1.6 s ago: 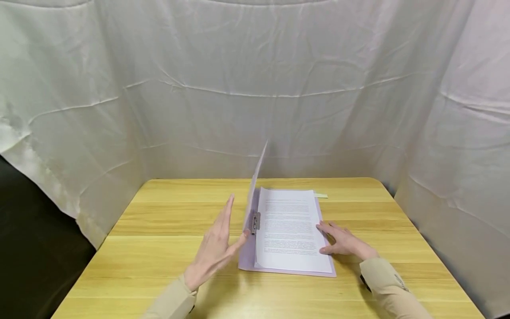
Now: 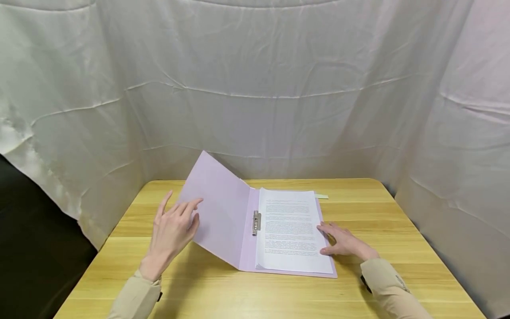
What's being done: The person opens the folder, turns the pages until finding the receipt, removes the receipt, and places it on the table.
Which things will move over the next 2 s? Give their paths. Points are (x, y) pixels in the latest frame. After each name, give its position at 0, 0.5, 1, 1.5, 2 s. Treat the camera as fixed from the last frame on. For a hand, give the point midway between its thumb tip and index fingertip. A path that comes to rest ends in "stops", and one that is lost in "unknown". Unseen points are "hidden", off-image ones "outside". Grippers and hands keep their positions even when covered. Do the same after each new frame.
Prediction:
left hand: (199, 205) (213, 220) (232, 224) (244, 223) (248, 224)
right hand: (320, 240) (319, 240) (314, 234) (306, 228) (304, 228)

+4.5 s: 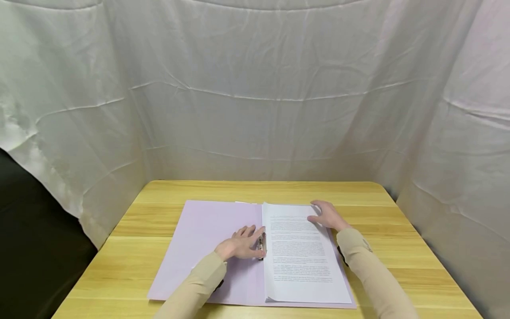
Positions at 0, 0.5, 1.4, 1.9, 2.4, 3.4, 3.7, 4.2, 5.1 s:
white printed page: (300, 251) (300, 251) (300, 251) (299, 251) (299, 250) (297, 247) (294, 245) (291, 243) (276, 240)
right hand: (311, 210) (314, 209) (317, 203) (317, 206) (310, 210) (312, 204) (315, 200) (310, 200) (298, 202)

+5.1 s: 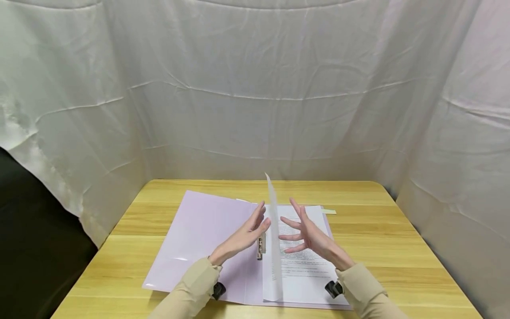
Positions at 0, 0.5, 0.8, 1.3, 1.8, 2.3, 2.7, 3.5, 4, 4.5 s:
white printed page: (275, 239) (268, 237) (257, 239) (249, 245) (240, 250) stops
left hand: (268, 210) (260, 206) (254, 205) (240, 217) (227, 223) (221, 222) (224, 222) (242, 225) (257, 224) unknown
right hand: (297, 202) (291, 206) (288, 211) (291, 215) (297, 220) (302, 222) (306, 218) (308, 212) (310, 209) (315, 204)

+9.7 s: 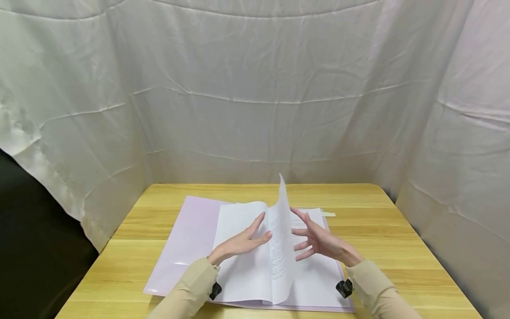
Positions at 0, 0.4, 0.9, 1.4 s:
white printed page: (280, 242) (274, 240) (260, 242) (251, 248)
left hand: (270, 221) (267, 213) (258, 212) (245, 223)
right hand: (299, 212) (293, 215) (287, 220) (290, 222)

